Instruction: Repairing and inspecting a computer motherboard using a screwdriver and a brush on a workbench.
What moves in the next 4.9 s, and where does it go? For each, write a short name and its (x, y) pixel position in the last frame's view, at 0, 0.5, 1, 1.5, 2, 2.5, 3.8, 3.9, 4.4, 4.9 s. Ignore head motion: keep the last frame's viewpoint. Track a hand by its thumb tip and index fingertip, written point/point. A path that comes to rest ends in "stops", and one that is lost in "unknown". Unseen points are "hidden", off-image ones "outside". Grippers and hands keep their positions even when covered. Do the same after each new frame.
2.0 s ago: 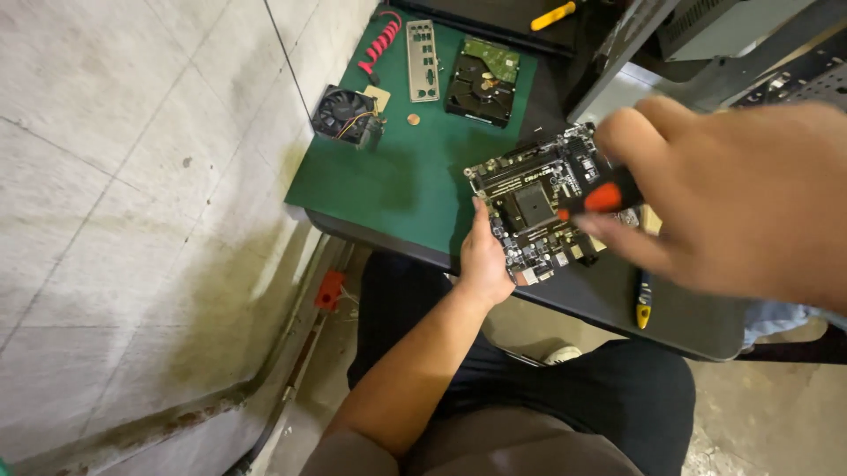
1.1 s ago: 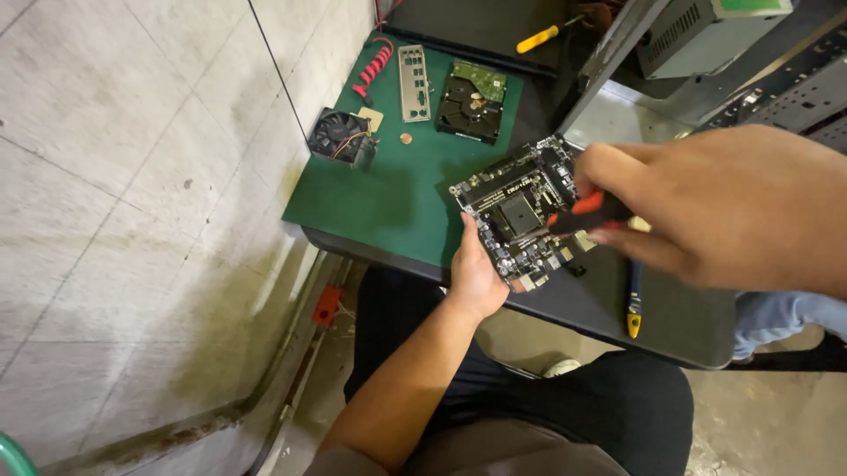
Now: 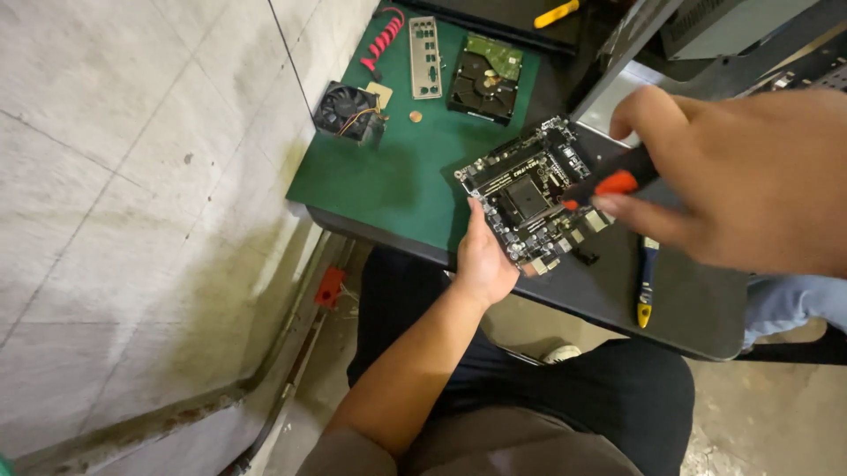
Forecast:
black and orange screwdriver: (590, 194) (590, 182) (605, 185) (610, 184) (608, 193) (602, 194) (600, 200) (597, 214) (597, 205) (604, 196)
left hand: (471, 199)/(512, 193) (472, 200)/(486, 207) (472, 203)/(478, 211) (472, 200)/(477, 210) (475, 202)/(479, 211) (476, 203)/(479, 210) (479, 205)/(481, 218) (478, 205)/(483, 218) (477, 203)/(485, 211) (476, 201)/(478, 215)
right hand: (601, 201)/(648, 148) (618, 186)/(647, 162) (605, 159)/(712, 163) (631, 180)/(651, 142) (648, 200)/(669, 175) (621, 177)/(699, 166) (620, 207)/(667, 172) (630, 226)/(637, 179) (624, 220)/(645, 175) (626, 210)/(652, 169)

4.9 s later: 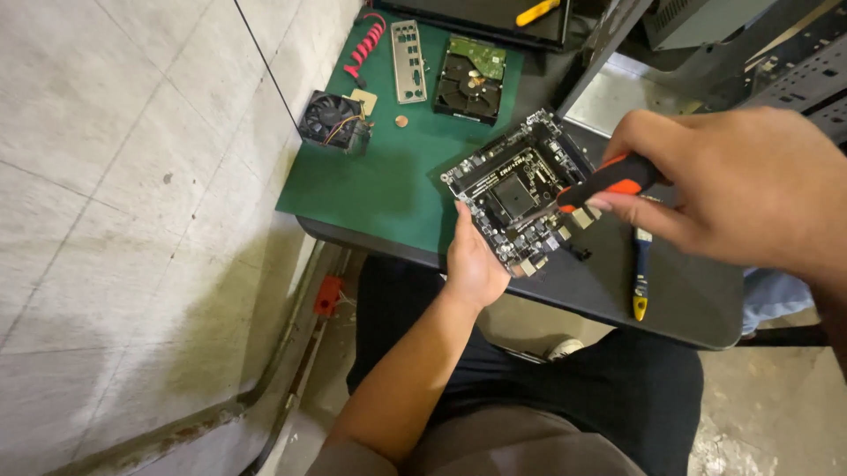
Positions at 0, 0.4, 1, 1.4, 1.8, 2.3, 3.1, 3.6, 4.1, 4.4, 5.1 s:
black motherboard: (523, 192) (522, 192) (534, 191) (533, 188) (475, 169) (471, 164) (478, 169) (558, 213) (524, 197) (479, 156) (480, 159)
black and orange screwdriver: (582, 193) (594, 203) (695, 200) (815, 275) (817, 253) (787, 156) (804, 162) outside outside (776, 195) (727, 186)
small silver screw: hidden hidden hidden hidden (586, 143) (586, 143) (626, 154) (648, 185) (667, 173) (625, 171) (618, 169)
left hand: (460, 203)/(466, 216) (459, 203)/(466, 212) (462, 204)/(477, 206) (442, 193)/(495, 177) (399, 192)/(427, 147) (388, 183)/(428, 140) (397, 181)/(435, 146) (470, 197)/(521, 190) (442, 180)/(488, 169) (400, 167)/(434, 133) (403, 154)/(437, 133)
right hand: (604, 206)/(628, 164) (606, 203)/(658, 153) (737, 197)/(749, 177) outside/(826, 283) (804, 293)/(769, 271) (730, 185)/(717, 174) (775, 188)/(755, 187) outside/(811, 233) outside/(803, 228) (781, 227)/(745, 222) (692, 200)/(691, 199)

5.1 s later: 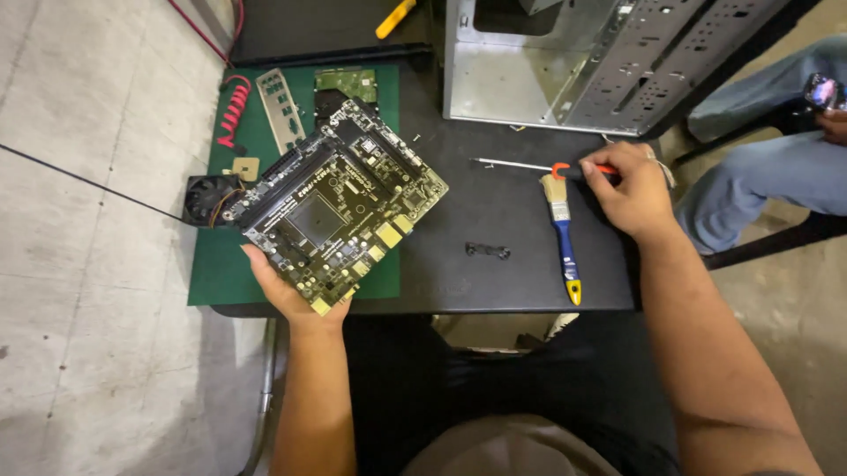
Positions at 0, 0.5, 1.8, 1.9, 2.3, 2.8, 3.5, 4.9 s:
black motherboard: (336, 204) (337, 202) (473, 238) (473, 240) (470, 235) (478, 231) (486, 215) (459, 213)
black and orange screwdriver: (561, 169) (534, 181) stops
black plastic cooler bracket: (488, 250) (488, 250) (626, 245) (622, 245) (637, 253) (620, 241) (645, 216) (478, 213)
left hand: (239, 234)/(287, 191) (241, 238)/(289, 195) (382, 233)/(425, 220) (383, 235)/(422, 223) (370, 236)/(433, 221) (380, 242)/(454, 222) (391, 225)/(440, 216) (374, 248)/(423, 228)
right hand: (585, 164)/(584, 162) (545, 207)/(542, 207) (630, 255)/(639, 248) (622, 259)/(626, 249) (683, 246)/(627, 252) (627, 249)/(640, 235) (647, 226)/(672, 212) (468, 209)/(479, 208)

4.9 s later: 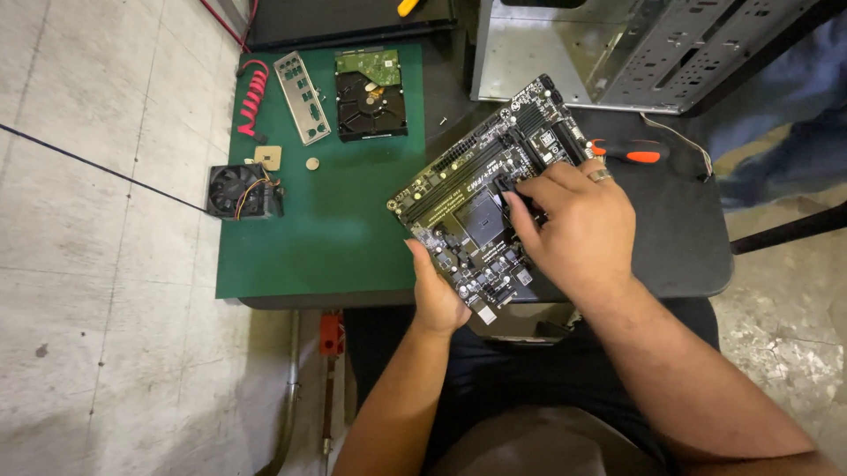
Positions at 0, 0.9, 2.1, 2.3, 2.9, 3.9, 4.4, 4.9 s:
black motherboard: (495, 198) (493, 196) (407, 196) (375, 194) (382, 186) (350, 188) (350, 190) (370, 189)
black and orange screwdriver: (600, 151) (600, 151) (600, 151) (600, 151) (631, 128) (600, 126) (527, 101) (616, 113)
black plastic cooler bracket: (516, 198) (511, 197) (413, 173) (385, 174) (389, 170) (352, 174) (351, 174) (372, 175)
small silver screw: (443, 122) (443, 122) (443, 122) (443, 122) (443, 122) (443, 122) (439, 118) (484, 117)
left hand: (407, 236)/(456, 215) (402, 230)/(454, 215) (319, 246)/(366, 203) (298, 252)/(337, 199) (304, 243)/(346, 200) (283, 257)/(305, 200) (275, 246)/(311, 201) (296, 249)/(335, 197)
right hand: (510, 193)/(521, 192) (510, 194)/(516, 193) (577, 172)/(574, 165) (550, 166)/(544, 156) (630, 165)/(632, 141) (625, 136)/(632, 122) (548, 106)/(557, 89) (667, 111)/(664, 107)

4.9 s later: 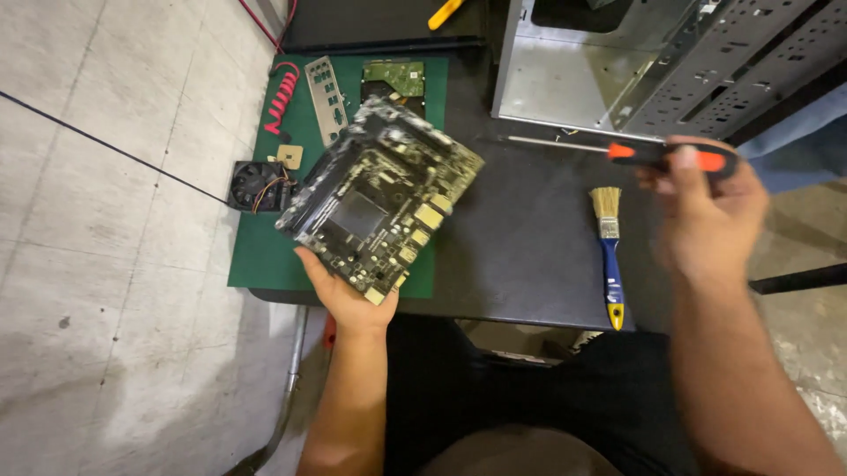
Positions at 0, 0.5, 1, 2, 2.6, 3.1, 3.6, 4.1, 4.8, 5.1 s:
black motherboard: (380, 198) (491, 236) (434, 218) (438, 202) (430, 208) (453, 218) (502, 242) (519, 259) (499, 252) (488, 252)
black and orange screwdriver: (622, 153) (675, 216) (679, 192) (588, 142) stops
black plastic cooler bracket: (384, 185) (497, 229) (439, 213) (476, 200) (459, 202) (474, 214) (518, 251) (537, 265) (522, 256) (513, 244)
small silver screw: (500, 138) (524, 202) hidden hidden hidden hidden hidden hidden hidden hidden
left hand: (303, 250)/(346, 203) (393, 248)/(448, 227) (345, 246)/(398, 220) (345, 225)/(396, 199) (344, 229)/(395, 209) (365, 219)/(420, 211) (399, 236)/(458, 230) (416, 245)/(478, 236) (410, 249)/(487, 239) (407, 265)/(477, 240)
right hand: (681, 152)/(679, 147) (767, 215)/(746, 201) (735, 203)/(728, 200) (565, 173)/(536, 169) (536, 195)/(531, 181) (547, 218)/(549, 204) (543, 226)/(548, 213) (535, 240)/(538, 236) (523, 275)/(541, 257) (515, 257)/(534, 250)

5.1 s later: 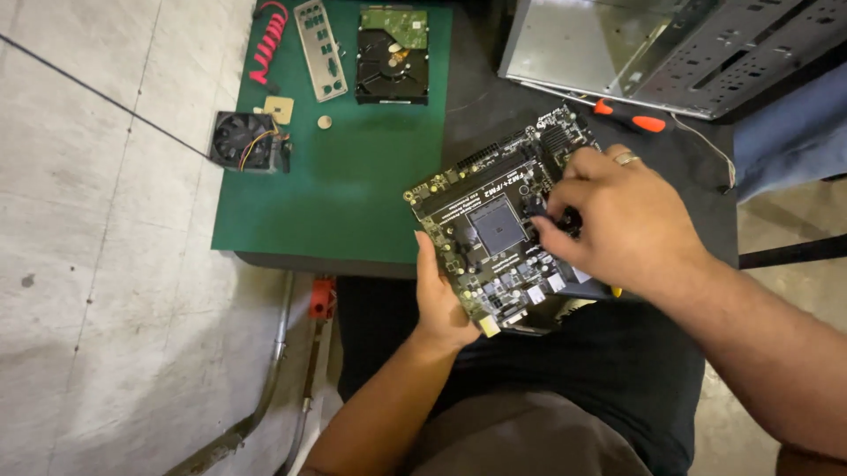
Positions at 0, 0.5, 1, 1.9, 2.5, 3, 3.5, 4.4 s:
black motherboard: (510, 218) (509, 226) (493, 236) (484, 244) (491, 259) stops
black and orange screwdriver: (605, 108) (605, 108) (605, 108) (675, 155) (620, 245) (623, 248) (637, 248) (649, 248)
black plastic cooler bracket: (535, 212) (525, 216) (500, 231) (490, 240) (497, 255) (493, 257) stops
left hand: (422, 231)/(497, 206) (422, 244)/(494, 215) (385, 254)/(448, 229) (397, 282)/(425, 245) (390, 269)/(449, 253) stops
right hand: (537, 224)/(556, 218) (520, 220)/(545, 218) (616, 117)/(621, 119) (698, 171)/(693, 142) (659, 261)/(652, 226) (655, 248)/(655, 226) (666, 258)/(670, 226) (722, 293)/(688, 234)

